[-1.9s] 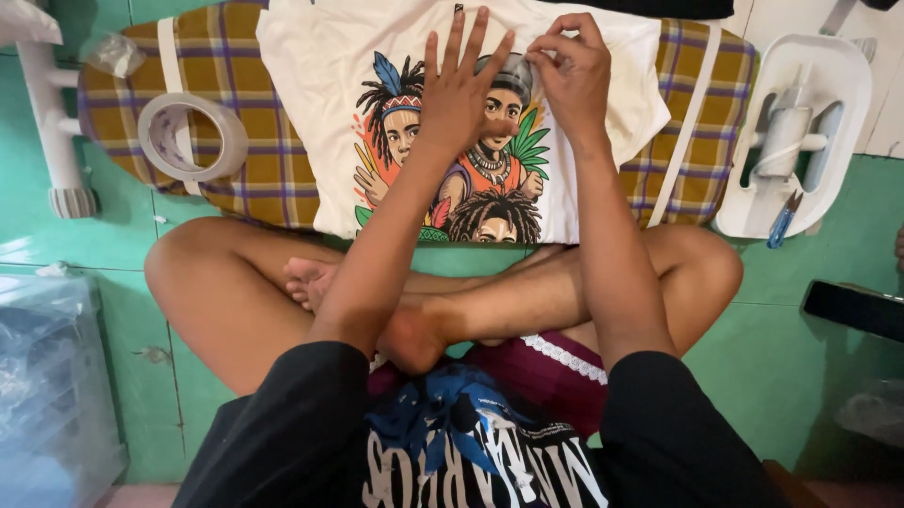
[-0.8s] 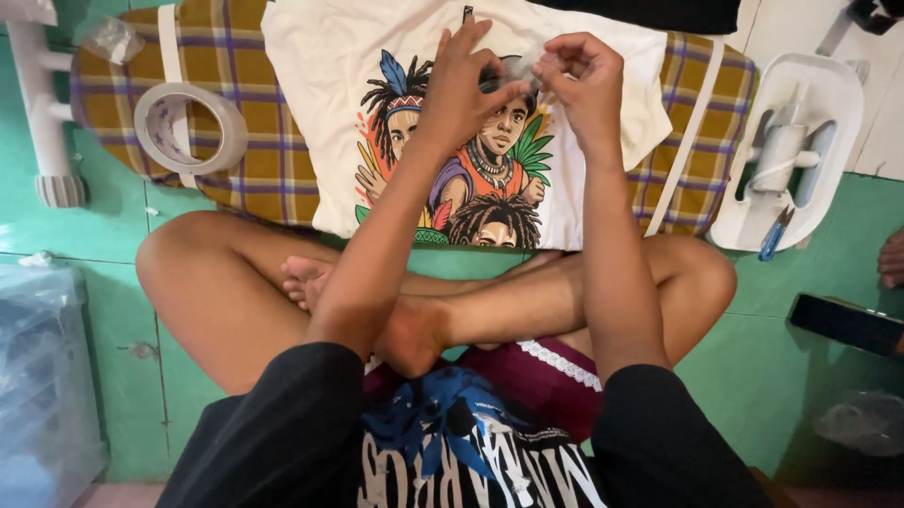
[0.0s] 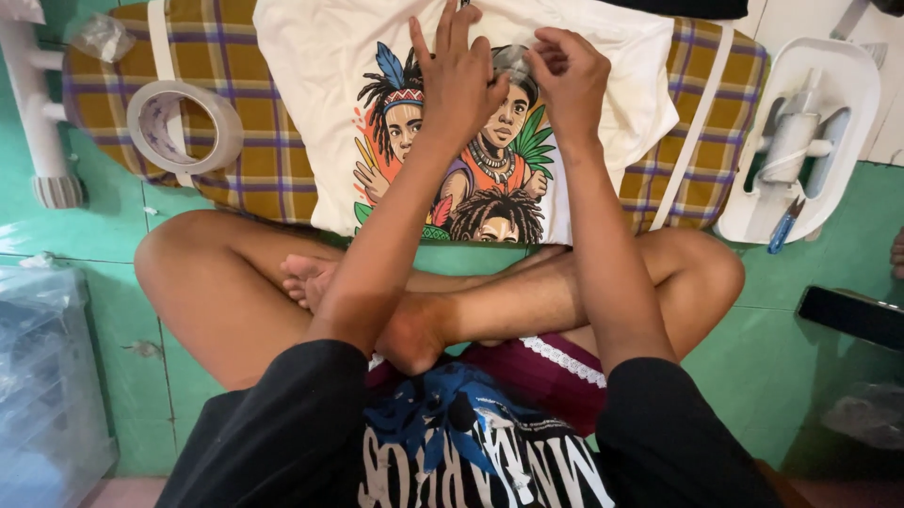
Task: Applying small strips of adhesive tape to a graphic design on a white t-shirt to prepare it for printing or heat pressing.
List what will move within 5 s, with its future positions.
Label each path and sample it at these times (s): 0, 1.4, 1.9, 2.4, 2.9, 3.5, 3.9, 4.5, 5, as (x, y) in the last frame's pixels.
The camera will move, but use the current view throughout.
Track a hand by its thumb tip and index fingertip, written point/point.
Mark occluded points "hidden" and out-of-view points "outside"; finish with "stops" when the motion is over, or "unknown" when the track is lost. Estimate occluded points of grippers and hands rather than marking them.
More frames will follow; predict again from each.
small strip of clear tape: (514, 61) (517, 61) (538, 66) (527, 65) (554, 54) (579, 28) (511, 70) (507, 62) (516, 59)
left hand: (506, 75)/(484, 75) (502, 82)/(488, 72) (507, 126)/(491, 19) (500, 133)/(491, 18) (504, 132)/(491, 17) (513, 84)/(502, 23) (515, 56)/(510, 40) (493, 43)/(497, 46) (506, 38)/(520, 47)
right hand: (526, 53)/(534, 33) (527, 68)/(536, 26) (509, 114)/(512, 84) (523, 68)/(524, 67) (561, 38)/(558, 40) (588, 40)/(591, 44) (515, 105)/(522, 81) (598, 30)/(622, 14) (525, 37)/(531, 37)

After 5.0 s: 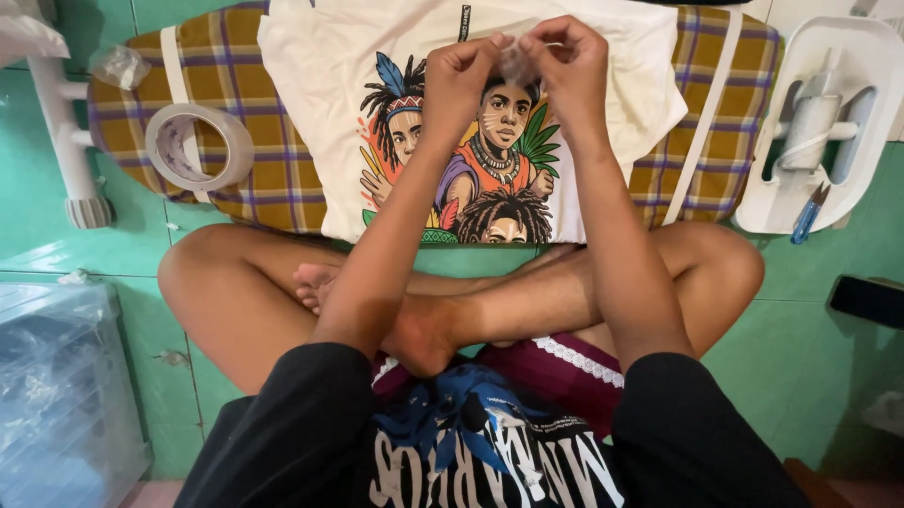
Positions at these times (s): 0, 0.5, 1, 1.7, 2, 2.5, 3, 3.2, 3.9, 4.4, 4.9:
small strip of clear tape: (514, 59) (526, 58) (521, 59) (528, 57) (527, 59) (526, 54) (530, 65) (528, 65) (539, 46) outside (515, 49)
left hand: (502, 39)/(518, 48) (505, 63)/(509, 46) (530, 72)/(506, 52) (519, 87)/(515, 56) (520, 85)/(514, 54) (520, 90)/(513, 53) (537, 96)/(510, 26) (535, 100)/(509, 22) (534, 104)/(508, 20) (533, 105)/(508, 19) (501, 54)/(501, 36)
right hand: (522, 37)/(528, 36) (541, 57)/(543, 55) (532, 55)/(529, 51) (530, 48)/(538, 36) (521, 68)/(540, 31) (531, 48)/(543, 32) (536, 85)/(539, 65) (537, 77)/(538, 67) (547, 28)/(546, 31) outside (510, 79)/(518, 26)

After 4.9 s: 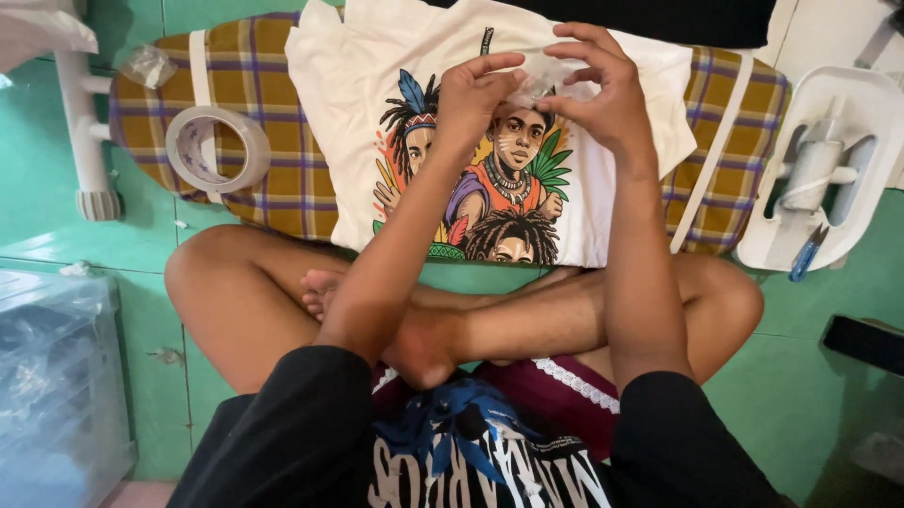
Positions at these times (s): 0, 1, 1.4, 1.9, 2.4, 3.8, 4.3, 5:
small strip of clear tape: (538, 73) (547, 51) (565, 72) (559, 80) (552, 85) (550, 90) (558, 77) (517, 64)
left hand: (523, 77)/(525, 60) (538, 82)/(533, 76) (531, 100)/(530, 79) (540, 112)/(515, 38) (541, 110)/(513, 29) (544, 104)/(519, 47) (547, 119)/(517, 42) (516, 59)/(511, 39)
right hand: (532, 102)/(544, 52) (537, 73)/(559, 21) (556, 96)/(566, 42) (551, 106)/(547, 56) (543, 103)/(554, 39) (546, 113)/(552, 95) (560, 66)/(563, 70) (518, 73)/(521, 60)

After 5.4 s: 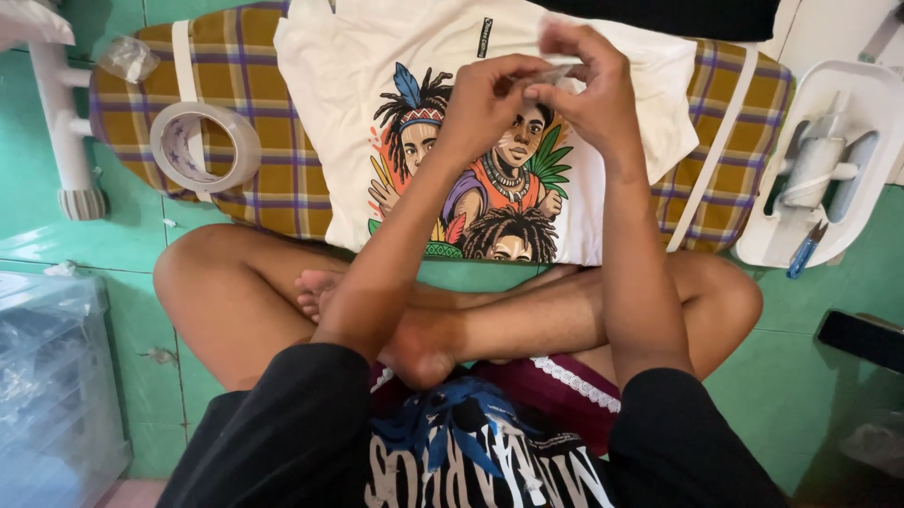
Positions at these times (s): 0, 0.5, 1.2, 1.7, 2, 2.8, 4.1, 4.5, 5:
small strip of clear tape: (551, 73) (571, 67) (546, 74) (539, 71) (542, 71) (633, 60) (562, 73) (551, 73) (600, 60)
left hand: (534, 87)/(554, 69) (518, 82)/(525, 64) (526, 96)/(522, 74) (523, 98)/(523, 60) (523, 100)/(523, 59) (533, 125)/(535, 63) (533, 108)/(533, 59) (534, 140)/(532, 46) (531, 138)/(531, 47)
right hand: (519, 92)/(542, 29) (574, 57)/(577, 50) (531, 98)/(549, 56) (551, 76)/(554, 61) (542, 78)/(554, 53) (634, 43)/(643, 48) (547, 77)/(566, 36) (539, 97)/(543, 92) (627, 31)/(627, 41)

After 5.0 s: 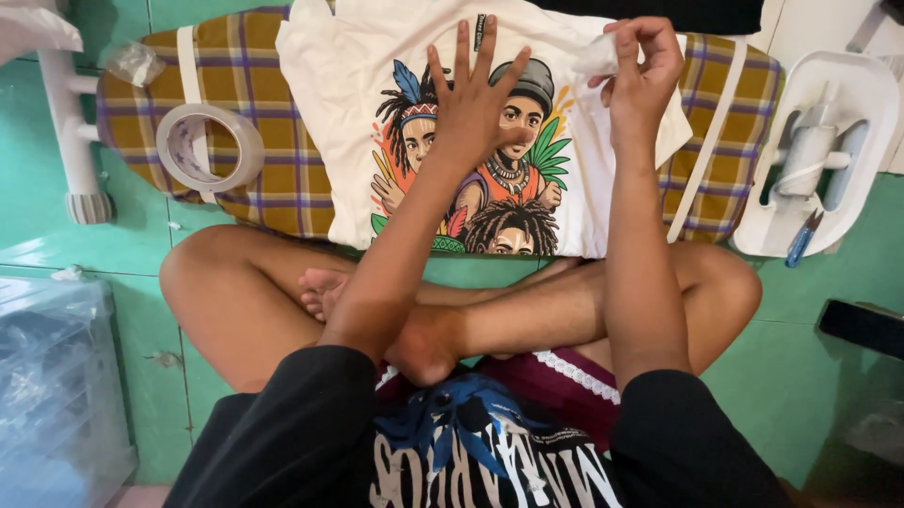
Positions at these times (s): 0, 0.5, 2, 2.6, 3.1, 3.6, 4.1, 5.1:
small strip of clear tape: (596, 55) (596, 35) (511, 198) (523, 205) (519, 88) (513, 25) (532, 46) (551, 65)
left hand: (531, 135)/(529, 46) (535, 180)/(524, 102) (510, 178)/(519, 183) (515, 189)/(525, 175) (523, 47)/(528, 68) outside/(525, 2) (526, 16)/outside (542, 92)/(537, 55)
right hand: (622, 26)/(622, 36) (622, 24)/(611, 31) (521, 185)/(523, 184) (527, 205)/(523, 175) (584, 48)/(599, 7) outside/(634, 2) (523, 64)/outside (553, 90)/(549, 42)

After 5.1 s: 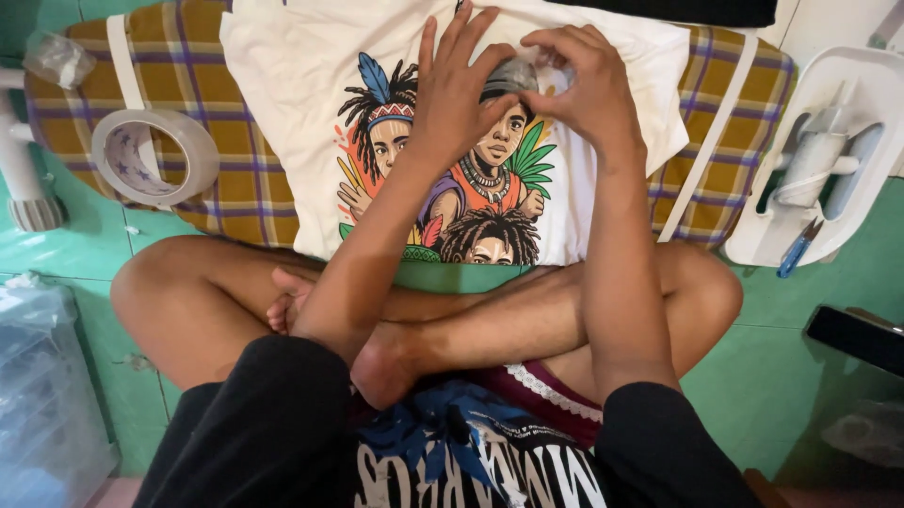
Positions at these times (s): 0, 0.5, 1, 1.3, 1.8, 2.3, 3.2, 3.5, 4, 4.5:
small strip of clear tape: (525, 71) (524, 67) (524, 62) (521, 66) (518, 70) (601, 54) (510, 56) (559, 56) (550, 59) (534, 59)
left hand: (518, 96)/(511, 56) (513, 100)/(508, 54) (514, 101)/(510, 50) (522, 100)/(510, 50) (517, 130)/(515, 38) (511, 134)/(514, 34) (496, 52)/(494, 49) (521, 70)/(506, 37) (521, 118)/(515, 22) (518, 94)/(510, 33)
right hand: (528, 97)/(523, 45) (530, 91)/(528, 36) (527, 65)/(535, 40) (528, 52)/(532, 46) (532, 54)/(534, 50) (609, 25)/(630, 26) (519, 46)/(528, 36) (559, 30)/(573, 23) (515, 69)/(542, 54) (530, 57)/(537, 47)

